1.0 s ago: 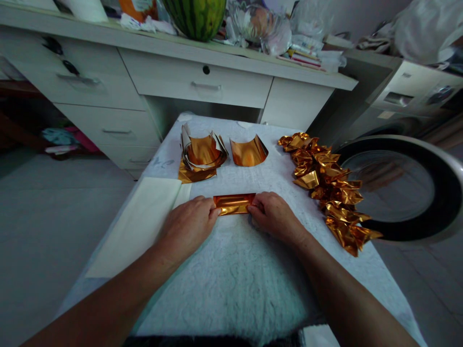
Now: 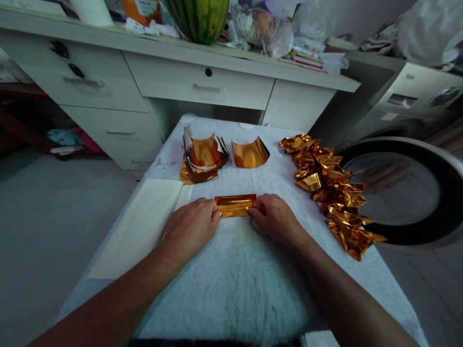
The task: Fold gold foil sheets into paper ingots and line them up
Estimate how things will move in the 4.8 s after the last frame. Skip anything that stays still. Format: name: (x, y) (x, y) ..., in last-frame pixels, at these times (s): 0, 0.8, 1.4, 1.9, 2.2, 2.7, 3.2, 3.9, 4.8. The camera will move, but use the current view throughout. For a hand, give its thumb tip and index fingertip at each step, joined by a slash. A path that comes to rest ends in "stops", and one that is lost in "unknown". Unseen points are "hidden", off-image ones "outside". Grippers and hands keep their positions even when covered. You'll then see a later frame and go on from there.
left hand: (217, 212)/(213, 218) (217, 212)/(214, 209) (221, 220)/(224, 224) (219, 227)/(235, 218) (223, 228)/(235, 218) (219, 234)/(232, 218) (212, 233)/(221, 221) (214, 232)/(223, 218) (215, 233)/(225, 218)
right hand: (252, 209)/(257, 215) (253, 209)/(257, 215) (253, 209)/(257, 215) (256, 210)/(256, 206) (256, 208)/(251, 211) (245, 220)/(239, 221) (243, 227)/(229, 217) (251, 228)/(237, 218) (276, 224)/(262, 217)

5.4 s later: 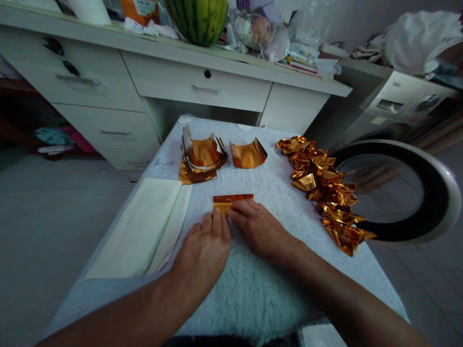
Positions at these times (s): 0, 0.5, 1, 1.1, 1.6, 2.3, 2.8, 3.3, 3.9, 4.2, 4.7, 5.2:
gold foil sheet with white backing: (232, 202) (232, 205) (235, 205) (235, 207) (237, 208) (241, 207) (237, 213) (238, 211) (231, 215) (229, 201) (239, 201) (236, 213)
left hand: (214, 232)/(222, 218) (209, 231)/(216, 221) (214, 219)/(216, 222) (216, 215)/(216, 218) (217, 212)/(217, 201) (220, 207)/(221, 207) (228, 204)/(222, 192) (217, 202)/(215, 189) (245, 220)/(242, 218) (235, 209)/(229, 216) (230, 200)/(233, 192) (220, 206)/(219, 190)
right hand: (235, 225)/(226, 218) (240, 223)/(234, 227) (250, 208)/(250, 199) (251, 208)/(251, 203) (253, 215)/(251, 214) (252, 213)/(253, 207) (250, 207)/(257, 191) (248, 204)/(254, 191) (251, 214)/(241, 201) (246, 226)/(231, 206) (262, 192)/(262, 192) (251, 206)/(256, 195)

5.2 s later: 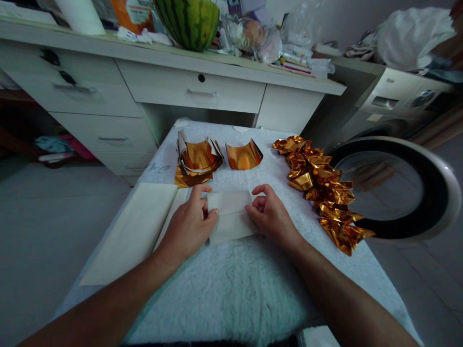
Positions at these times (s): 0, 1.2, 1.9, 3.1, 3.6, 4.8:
left hand: (215, 209)/(214, 193) (239, 256)/(238, 224) (229, 223)/(231, 230) (227, 220)/(231, 219) (224, 219)/(234, 205) (223, 218)/(231, 214)
right hand: (247, 207)/(252, 196) (258, 232)/(244, 223) (250, 219)/(251, 225) (246, 213)/(250, 212) (245, 214)/(249, 205) (242, 212)/(241, 214)

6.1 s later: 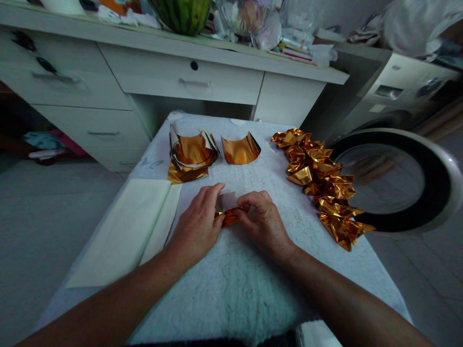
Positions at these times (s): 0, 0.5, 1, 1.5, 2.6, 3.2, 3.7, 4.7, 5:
left hand: (219, 213)/(225, 188) (218, 213)/(222, 211) (218, 213)/(223, 204) (219, 213)/(222, 205) (218, 212)/(214, 220) (217, 214)/(213, 220) (213, 214)/(216, 214) (208, 236)/(222, 228) (205, 249)/(218, 230)
right hand: (239, 211)/(235, 209) (241, 211)/(239, 210) (241, 211)/(241, 212) (243, 207)/(244, 202) (247, 206)/(246, 197) (246, 206)/(248, 196) (244, 206)/(246, 207) (232, 215)/(238, 210) (223, 216)/(238, 210)

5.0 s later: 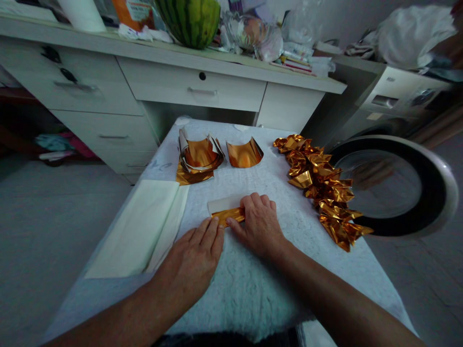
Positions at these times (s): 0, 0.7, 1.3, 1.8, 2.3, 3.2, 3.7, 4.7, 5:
left hand: (210, 247)/(222, 230) (216, 243)/(224, 230) (224, 241)/(232, 225) (225, 241)/(231, 225) (226, 240)/(232, 224) (217, 242)/(220, 235) (217, 241)/(225, 225) (218, 218)/(222, 222) (218, 209)/(224, 211)
right hand: (228, 216)/(242, 211) (226, 218)/(242, 211) (241, 217)/(242, 211) (252, 212)/(256, 201) (242, 215)/(241, 216) (247, 216)/(252, 207) (256, 214)/(253, 208) (247, 210)/(244, 211) (254, 213)/(250, 210)

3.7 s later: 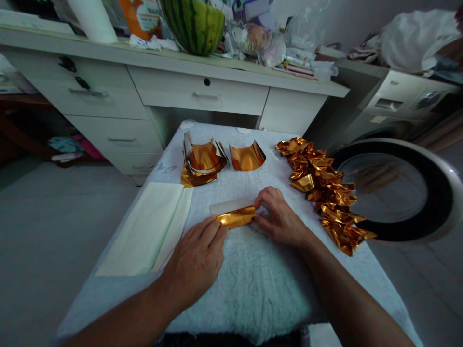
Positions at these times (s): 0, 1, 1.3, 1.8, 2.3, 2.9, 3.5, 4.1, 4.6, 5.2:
left hand: (220, 242)/(228, 227) (221, 220)/(225, 224) (221, 212)/(227, 213) (220, 207)/(230, 201) (224, 222)/(230, 214) (231, 224)/(231, 229) (234, 222)/(235, 228) stops
right hand: (258, 216)/(255, 210) (249, 212)/(247, 213) (256, 216)/(252, 213) (251, 217)/(247, 220) (241, 224)/(236, 229) (243, 226)/(243, 224) (245, 222)/(244, 224) (241, 224)/(241, 223) (243, 221)/(243, 223) (243, 219)/(245, 223)

